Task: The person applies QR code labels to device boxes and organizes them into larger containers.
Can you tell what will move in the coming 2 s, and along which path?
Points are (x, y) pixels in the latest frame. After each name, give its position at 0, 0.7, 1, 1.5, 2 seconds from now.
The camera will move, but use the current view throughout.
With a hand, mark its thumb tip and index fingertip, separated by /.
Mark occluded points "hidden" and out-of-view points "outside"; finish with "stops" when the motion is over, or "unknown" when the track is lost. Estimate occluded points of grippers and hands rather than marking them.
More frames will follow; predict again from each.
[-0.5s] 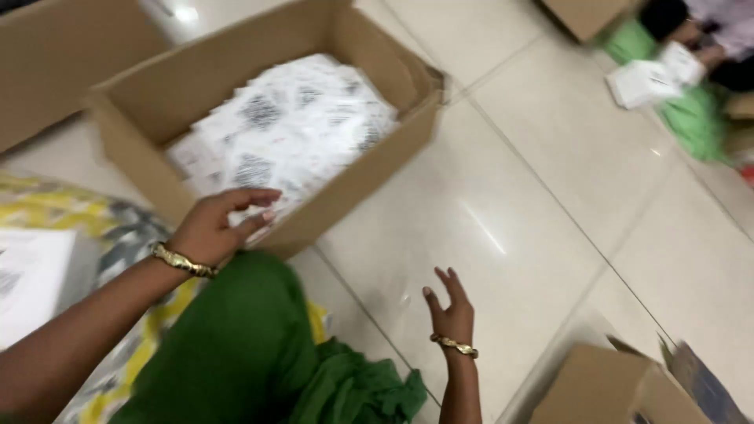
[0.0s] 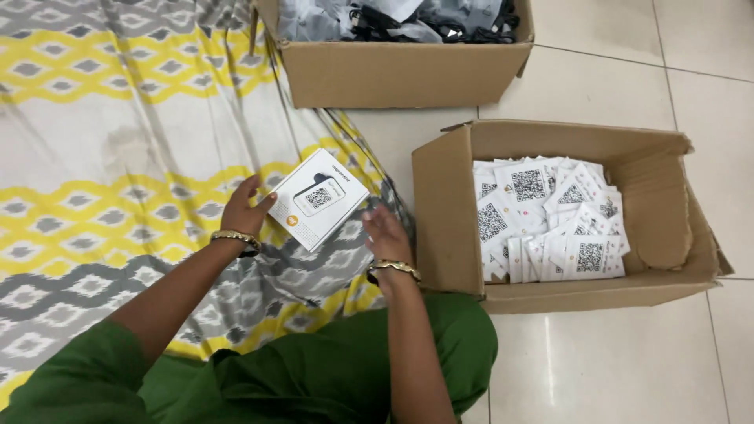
white device box with QR code picture: (318, 198) (353, 203) (540, 314) outside outside
left hand: (275, 194)/(256, 174) (306, 207)/(306, 193) (500, 264)/(520, 246) outside outside
right hand: (365, 219)/(375, 207) (375, 246)/(390, 229) (601, 399)/(629, 378) outside outside

